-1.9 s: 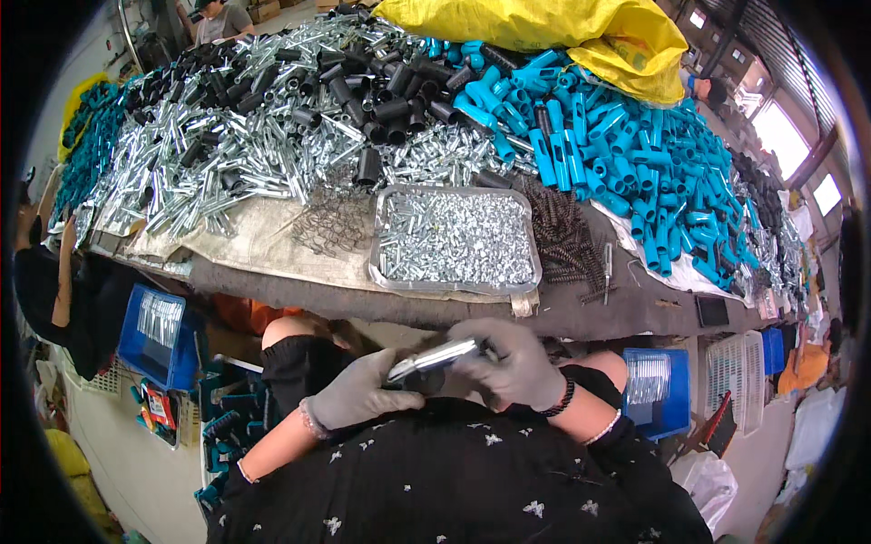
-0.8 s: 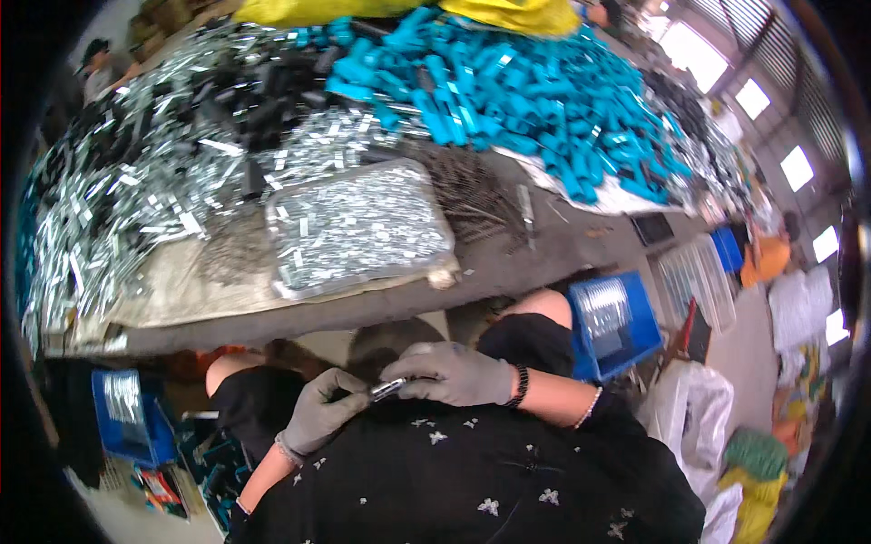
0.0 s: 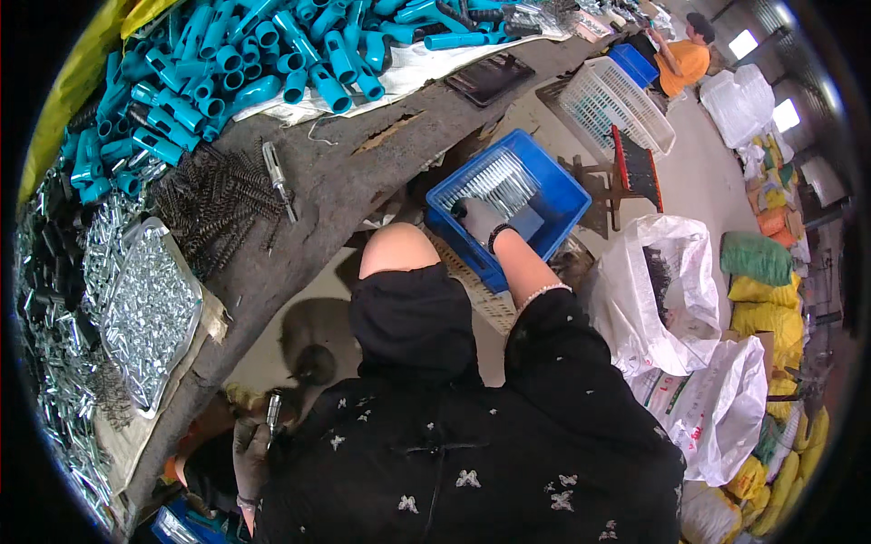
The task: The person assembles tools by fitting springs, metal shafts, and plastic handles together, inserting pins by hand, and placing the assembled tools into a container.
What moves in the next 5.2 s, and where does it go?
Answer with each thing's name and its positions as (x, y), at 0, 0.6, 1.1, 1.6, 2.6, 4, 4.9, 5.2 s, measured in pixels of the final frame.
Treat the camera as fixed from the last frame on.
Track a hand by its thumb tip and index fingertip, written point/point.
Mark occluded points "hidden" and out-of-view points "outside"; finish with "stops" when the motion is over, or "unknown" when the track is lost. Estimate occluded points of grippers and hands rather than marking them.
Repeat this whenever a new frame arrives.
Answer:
silver metal barrel tube: (274, 413) (275, 405) (276, 397) (308, 360) (281, 435) (261, 432) (247, 459) (257, 465)
steel shaft with thin tip: hidden hidden hidden (340, 334) (293, 388) (262, 403) (245, 416) (260, 431)
teal slotted plastic sleeve: hidden hidden hidden hidden hidden hidden (245, 363) (281, 380)
left hand: (266, 427)/(268, 425) (266, 419)/(269, 416) (270, 415)/(275, 409) (320, 392)/(320, 387) (283, 450)/(272, 437) (263, 449)/(254, 442) (241, 460)/(242, 454) (247, 454)/(251, 452)
right hand: (460, 216)/(457, 214) (460, 213)/(459, 211) (487, 198)/(490, 195) (333, 346)/(334, 344) (291, 402)/(295, 389) (200, 175)/(211, 158) (244, 342)/(222, 307) (282, 362)/(274, 357)

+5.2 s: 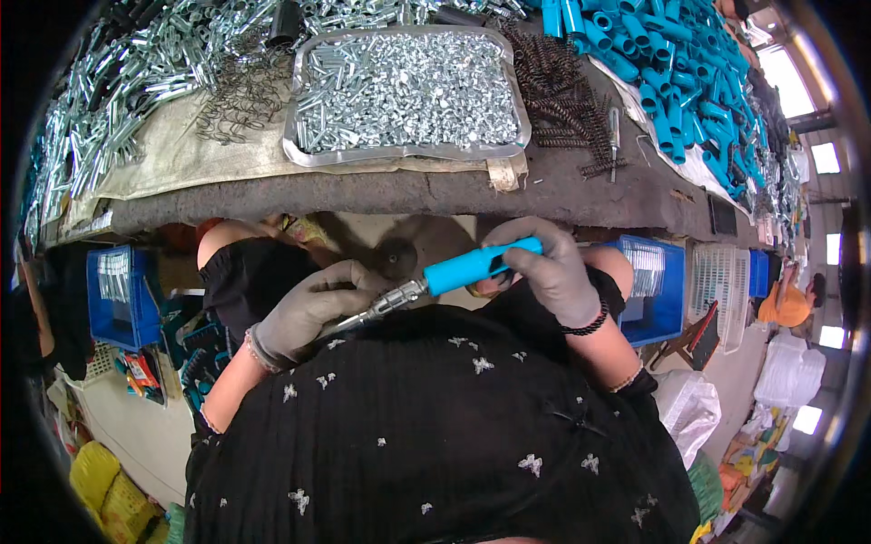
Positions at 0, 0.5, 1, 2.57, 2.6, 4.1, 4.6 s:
silver metal barrel tube: (367, 314) (351, 305) hidden hidden hidden (319, 323) (339, 318)
teal slotted plastic sleeve: (483, 265) (415, 280) (353, 272) (353, 285) (354, 285) (339, 226) (347, 220)
small silver pin: hidden hidden hidden hidden hidden (417, 91) (351, 241)
left hand: (369, 296)/(371, 296) (367, 268)/(375, 261) (346, 291)/(367, 261) (343, 296)/(363, 285) (344, 296)/(363, 285) (317, 252)/(332, 205) (321, 243)/(344, 199)
right hand: (506, 255)/(496, 243) (425, 272)/(426, 260) (355, 208)/(348, 188) (392, 235)/(394, 231) (392, 237)/(394, 233) (425, 102)/(427, 94) (367, 245)/(367, 235)

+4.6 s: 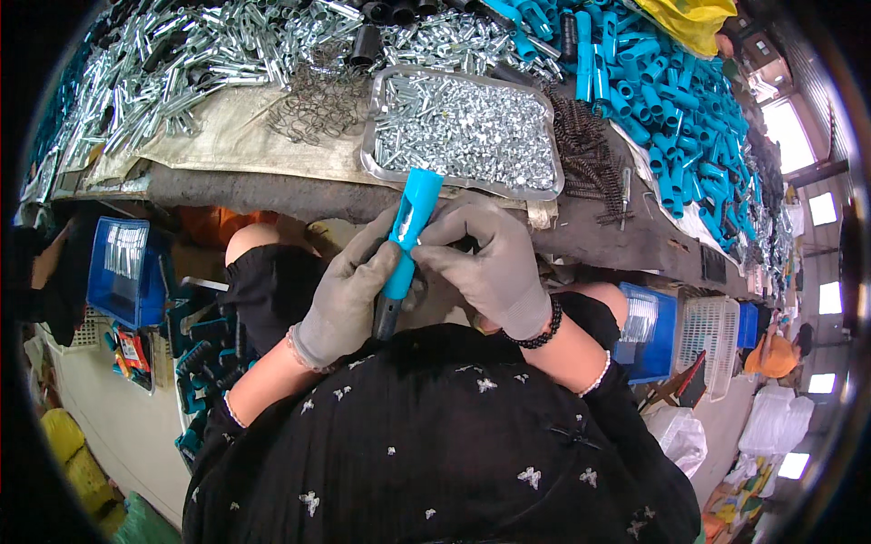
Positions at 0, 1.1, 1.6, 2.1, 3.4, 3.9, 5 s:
silver metal barrel tube: (388, 317) hidden (354, 334) (352, 334) (312, 328) (325, 348) hidden
teal slotted plastic sleeve: (410, 231) (384, 256) (364, 252) (366, 241) (270, 256) (316, 275) (466, 327)
small silver pin: hidden hidden (483, 121) (401, 247) hidden hidden hidden
black plastic collar: (365, 45) (365, 45) (365, 45) (365, 45) (362, 49) (377, 16) hidden
left hand: (391, 245)/(403, 215) (380, 278)/(393, 250) (349, 244)/(383, 241) (331, 220)/(378, 255) (246, 250)/(285, 240) (294, 270)/(332, 269) (493, 318)/(478, 322)
right hand: (426, 255)/(430, 245) (384, 279)/(390, 282) (496, 128)/(490, 121) (411, 249)/(402, 240) (354, 39)/(359, 29) (360, 23)/(370, 15) (503, 296)/(522, 291)

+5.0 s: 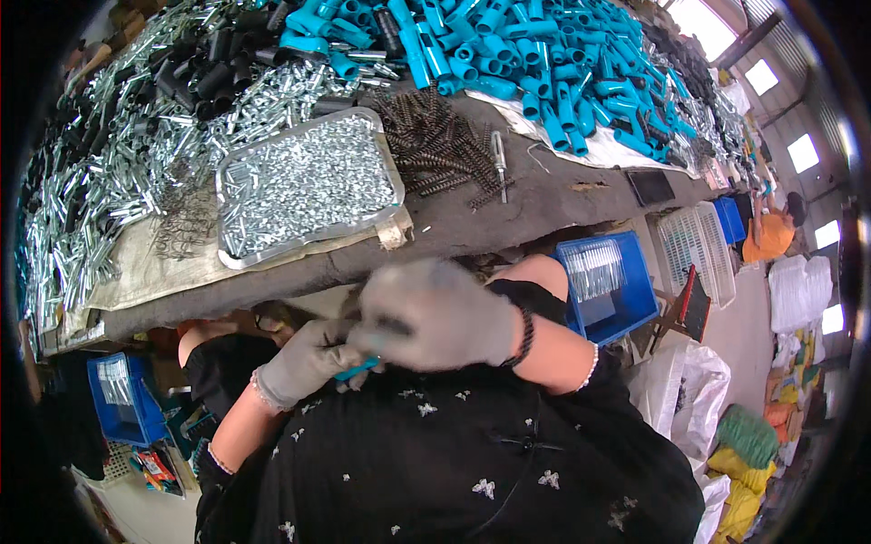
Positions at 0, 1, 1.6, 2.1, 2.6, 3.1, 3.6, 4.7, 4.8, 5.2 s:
teal slotted plastic sleeve: (357, 369) (378, 323) (303, 336) (316, 322) (332, 331) (323, 375) (314, 366) (309, 408) (297, 386) (307, 372)
black plastic collar: hidden (388, 317) (302, 335) (317, 321) (336, 323) (339, 366) (328, 350) (339, 380) (321, 373) (325, 356)
dark coil spring: hidden (437, 284) (310, 319) (327, 301) (357, 292) hidden hidden hidden hidden hidden
teal and black pistol-grip handle: hidden hidden hidden hidden (495, 155) (374, 282) (373, 299) (395, 355) (390, 335) (407, 309)
left hand: (371, 355)/(376, 357) (395, 342)/(387, 305) (308, 358)/(304, 328) (320, 342)/(320, 316) (341, 348)/(335, 316) (349, 393)/(345, 358) (334, 369)/(342, 351) (336, 403)/(343, 407) (336, 394)/(323, 347) (344, 381)/(329, 335)
right hand: (361, 335)/(384, 322) (428, 300)/(423, 280) (450, 139)/(452, 120) (568, 80)/(577, 85) (475, 187)/(485, 139) (375, 350)/(361, 337) (408, 307)/(342, 274) (407, 363)/(379, 345) (397, 367)/(382, 322) (414, 248)/(373, 252)

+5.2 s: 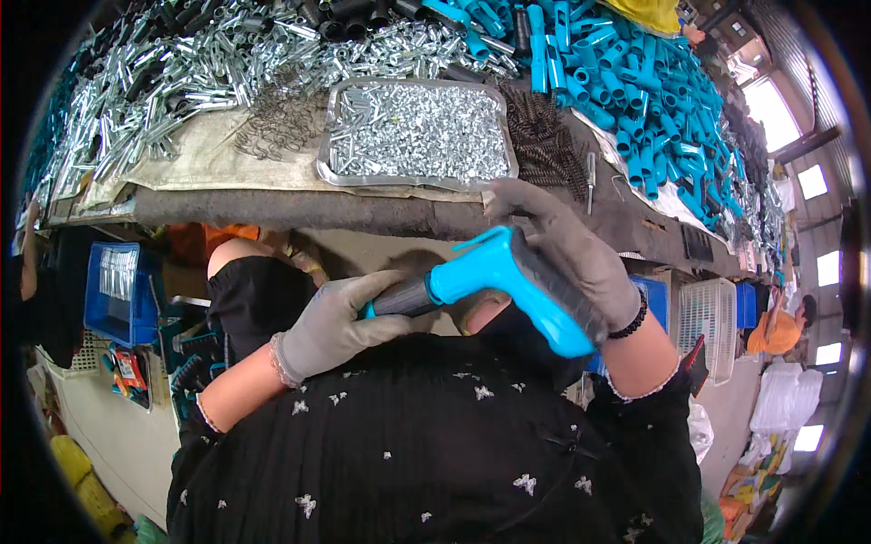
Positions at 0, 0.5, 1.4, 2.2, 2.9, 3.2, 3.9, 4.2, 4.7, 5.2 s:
silver metal barrel tube: hidden hidden hidden hidden hidden (305, 322) (304, 303) (299, 305) (329, 262) (382, 291)
teal slotted plastic sleeve: (372, 311) (366, 303) (383, 325) (392, 311) (315, 291) (244, 316) (251, 305) (249, 312) (271, 277) (315, 290)
black plastic collar: (403, 298) (405, 286) (418, 320) (420, 308) (327, 281) (195, 311) (210, 307) (210, 320) (230, 286) (265, 289)
teal and black pistol-grip handle: (510, 272) (520, 263) (510, 292) (490, 290) (393, 224) (112, 289) (136, 296) (141, 313) (164, 279) (188, 265)
steel nozzle tip: (497, 45) (497, 45) (497, 45) (497, 45) (497, 45) (504, 47) (497, 53) (486, 84) (445, 205) (438, 296)
left hand: (410, 329)/(406, 281) (412, 322)/(406, 268) (414, 350)/(411, 298) (411, 325)/(414, 296) (356, 287)/(342, 267) (240, 333)/(264, 308) (244, 313)/(271, 289) (236, 316)/(269, 294) (253, 271)/(290, 247) (358, 300)/(373, 278)
right hand: (555, 215)/(498, 211) (513, 289)/(523, 235) (567, 282)/(509, 234) (494, 241)/(441, 206) (468, 187)/(435, 145) (510, 60)/(521, 57) (482, 78)/(504, 79) (470, 53)/(482, 62) (436, 230)/(431, 214) (423, 312)/(428, 281)

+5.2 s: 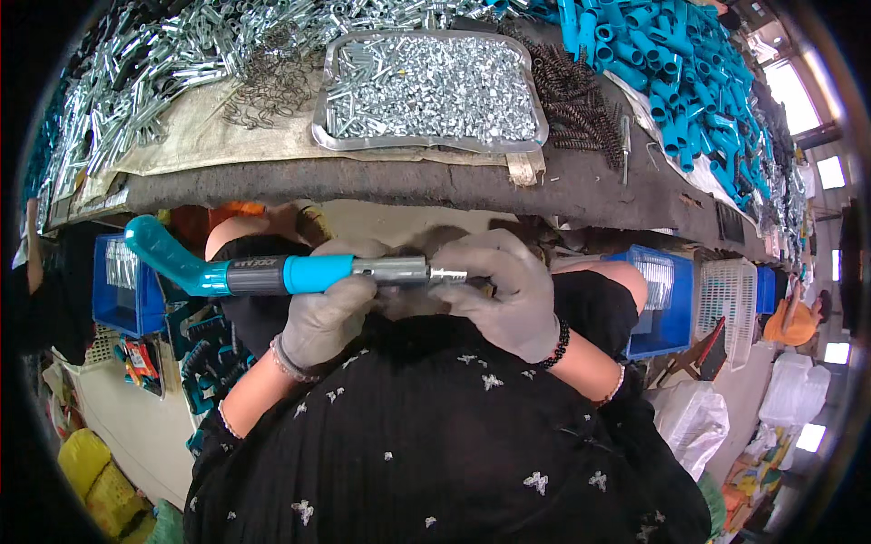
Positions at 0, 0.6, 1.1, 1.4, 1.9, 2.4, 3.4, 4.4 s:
silver metal barrel tube: (391, 271) (404, 290) (400, 279) (399, 277) (401, 275) (406, 282) hidden hidden
teal slotted plastic sleeve: (313, 273) (329, 290) (329, 278) (326, 282) (330, 282) (335, 284) hidden (409, 254)
black plastic collar: (256, 276) (274, 293) (277, 278) (273, 285) (277, 288) (280, 286) (392, 270) (425, 245)
teal and black pistol-grip handle: (169, 258) (183, 277) (197, 252) (187, 267) (187, 273) (194, 266) (487, 263) (450, 234)
steel nozzle tip: (456, 276) (472, 288) (450, 279) (461, 276) (460, 270) (453, 281) hidden hidden
left hand: (363, 283)/(380, 256) (376, 311)/(390, 283) (374, 276)/(385, 256) (376, 293)/(386, 268) (379, 291)/(386, 264) (379, 289)/(388, 262) (392, 286)/(389, 267) (363, 221)/(350, 217)
right hand: (439, 294)/(444, 259) (460, 295)/(446, 275) (440, 297)/(439, 273) (450, 277)/(440, 271) (450, 278)/(452, 237) (455, 277)/(458, 233) (510, 329)/(520, 260) (445, 242)/(455, 228)

